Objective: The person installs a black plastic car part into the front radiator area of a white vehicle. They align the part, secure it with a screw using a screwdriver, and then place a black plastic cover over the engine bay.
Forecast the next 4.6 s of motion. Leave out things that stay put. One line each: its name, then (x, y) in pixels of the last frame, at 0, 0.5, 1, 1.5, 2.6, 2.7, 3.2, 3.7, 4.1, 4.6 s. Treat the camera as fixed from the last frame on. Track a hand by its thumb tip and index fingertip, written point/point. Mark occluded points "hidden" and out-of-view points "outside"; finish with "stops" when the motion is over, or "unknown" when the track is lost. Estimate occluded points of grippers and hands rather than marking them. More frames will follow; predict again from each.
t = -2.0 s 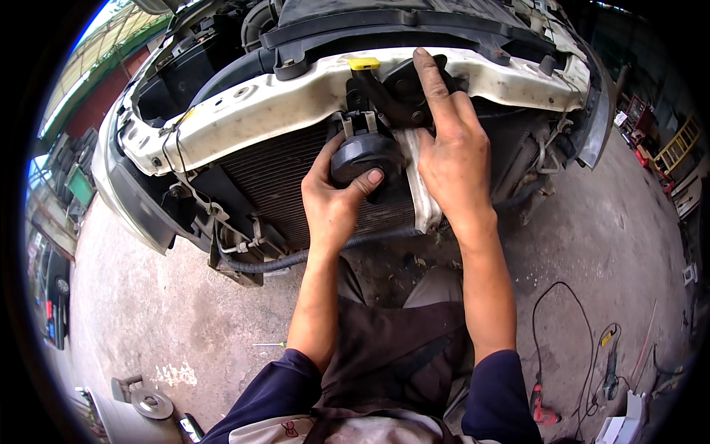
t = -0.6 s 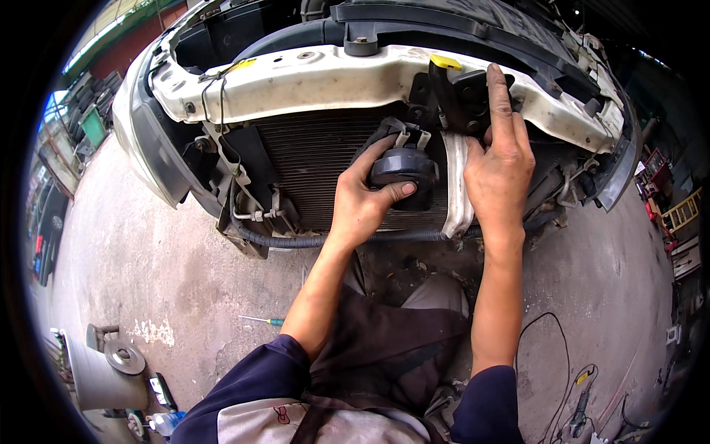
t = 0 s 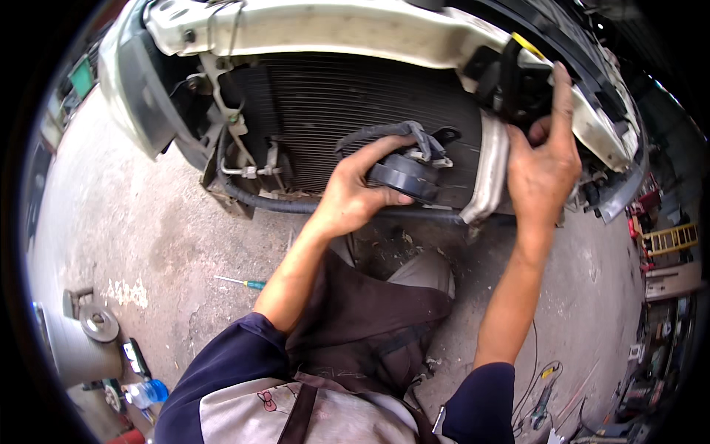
black round car horn: (404, 178) (300, 153) (292, 92) (290, 96) (275, 135) (284, 142) (355, 192) (275, 155) (280, 145) (274, 148)
left hand: (407, 205)/(407, 144) (299, 158)/(285, 137) (291, 94)/(284, 78) (289, 101)/(278, 83) (270, 142)/(272, 122) (275, 150)/(279, 128) (358, 198)/(338, 167) (270, 162)/(269, 142) (273, 152)/(273, 133) (266, 154)/(265, 135)

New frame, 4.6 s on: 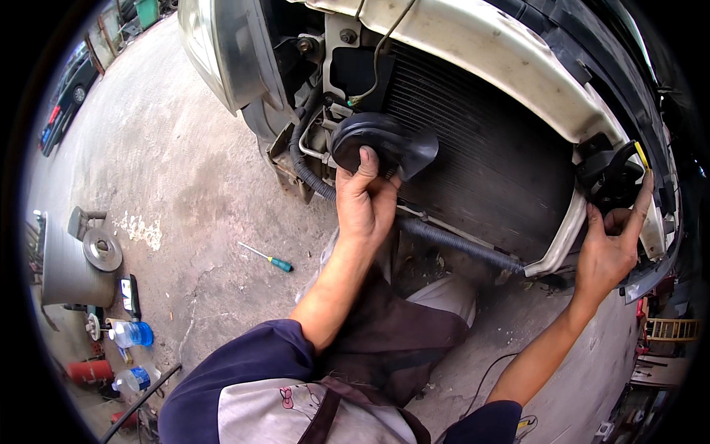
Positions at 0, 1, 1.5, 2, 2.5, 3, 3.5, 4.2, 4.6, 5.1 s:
black round car horn: (373, 143) (447, 166) (438, 170) (397, 177) (373, 158) (373, 148) (404, 130) (407, 132) (381, 118) (369, 128)
black hood latch with yellow tab: (609, 174) (603, 158) (605, 170) stops
left hand: (365, 148)/(364, 126) (452, 168)/(451, 138) (449, 183)/(443, 139) (362, 158)/(394, 137) (344, 159)/(367, 134) (341, 152)/(367, 128) (366, 136)/(399, 107) (369, 140)/(404, 103) (345, 127)/(376, 100) (357, 140)/(375, 113)
right hand: (597, 210)/(650, 173) (606, 199)/(642, 159) (595, 207)/(647, 169) (597, 212)/(647, 169) stops

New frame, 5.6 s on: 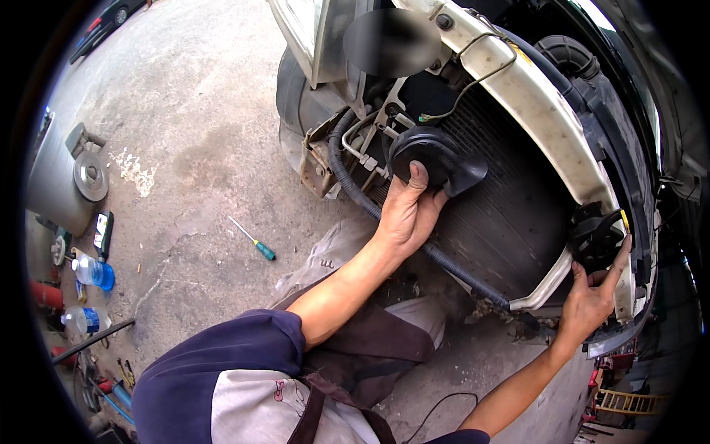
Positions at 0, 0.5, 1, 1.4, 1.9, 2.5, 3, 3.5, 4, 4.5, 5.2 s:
black round car horn: (427, 158) (426, 157) (443, 157) (465, 128) (466, 123) (462, 126) (463, 125) (451, 155) (483, 267) (527, 245) (528, 241)
black hood latch with yellow tab: (596, 236) (597, 237) (595, 237) (596, 239) (595, 235) (596, 238) (595, 237) (592, 234) (597, 241) (608, 246) (606, 245)
left hand: (414, 162)/(432, 143) (410, 161)/(432, 145) (429, 159)/(447, 143) (454, 133)/(469, 115) (452, 125)/(468, 112) (451, 124)/(467, 116) (449, 125)/(466, 114) (431, 154)/(459, 135) (494, 273)/(501, 248) (533, 261)/(537, 220) (530, 266)/(536, 213)

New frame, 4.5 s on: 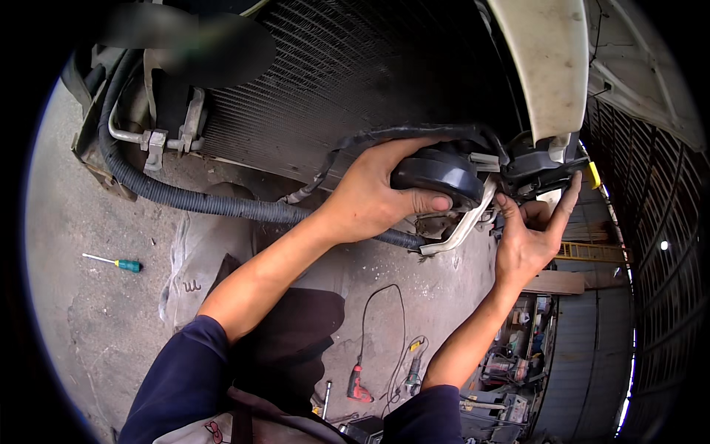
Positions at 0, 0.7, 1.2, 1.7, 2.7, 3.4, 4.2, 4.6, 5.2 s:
black round car horn: (436, 180) (439, 177) (457, 175) (456, 171) stops
black hood latch with yellow tab: (540, 169) (538, 168) (540, 175) (529, 167) (529, 166) (530, 166) (526, 163) stops
left hand: (453, 210)/(443, 138) (448, 215)/(445, 133) (463, 210)/(456, 134) (470, 197)/(457, 133) (465, 193)/(464, 149) (462, 190)/(464, 150) (466, 195)/(465, 138) (465, 193)/(461, 131) (467, 190)/(465, 142)

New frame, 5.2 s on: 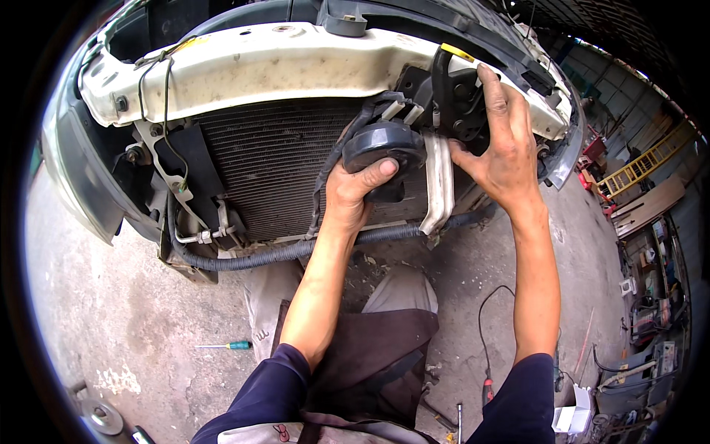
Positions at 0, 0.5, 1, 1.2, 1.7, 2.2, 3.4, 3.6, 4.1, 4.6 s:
black round car horn: (384, 151) (382, 152) (382, 151) (382, 152) (382, 150) (382, 150) (375, 153) (368, 168) (324, 221) (331, 235)
black hood latch with yellow tab: (448, 101) (447, 102) (447, 101) (446, 102) (446, 103) (448, 103) (444, 105) (443, 107) (436, 143) (439, 200)
left hand: (393, 161)/(389, 128) (392, 165)/(390, 132) (395, 166)/(387, 127) (395, 165)/(388, 128) (393, 166)/(389, 129) (397, 167)/(394, 132) (397, 171)/(397, 142) (384, 180)/(388, 151) (311, 231)/(348, 172) (316, 242)/(357, 187)
right hand: (457, 139)/(482, 64) (457, 140)/(482, 65) (457, 141)/(481, 64) (456, 141)/(481, 65) (456, 141)/(479, 65) (457, 140)/(479, 64) (457, 143)/(479, 67) (459, 151)/(475, 74) (473, 169)/(449, 95) (485, 204)/(440, 142)

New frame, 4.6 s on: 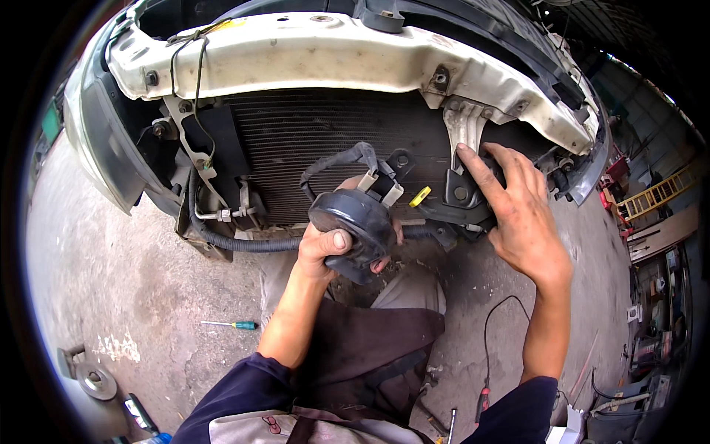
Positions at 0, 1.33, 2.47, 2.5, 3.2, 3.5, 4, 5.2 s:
black round car horn: (352, 225) (364, 232) (335, 260) (332, 260) (340, 269) (338, 274) (359, 288) (359, 288)
black hood latch with yellow tab: (461, 202) (477, 224) (455, 217) stops
chrome ratchet wrench: hidden hidden hidden hidden (403, 371) (403, 371) (402, 373) (460, 342)
left hand: (337, 230)/(382, 181) (354, 242)/(383, 190) (333, 275)/(326, 231) (330, 272)/(323, 230) (336, 281)/(326, 263) (331, 283)/(321, 286) (375, 335)/(364, 305) (406, 327)/(407, 316)
right hand: (505, 211)/(467, 144) (498, 231)/(484, 197) (424, 373)/(452, 360) (423, 379)/(448, 365) (380, 405)/(386, 400) (373, 395)/(378, 398) (387, 375)/(394, 378) (451, 347)/(438, 348)

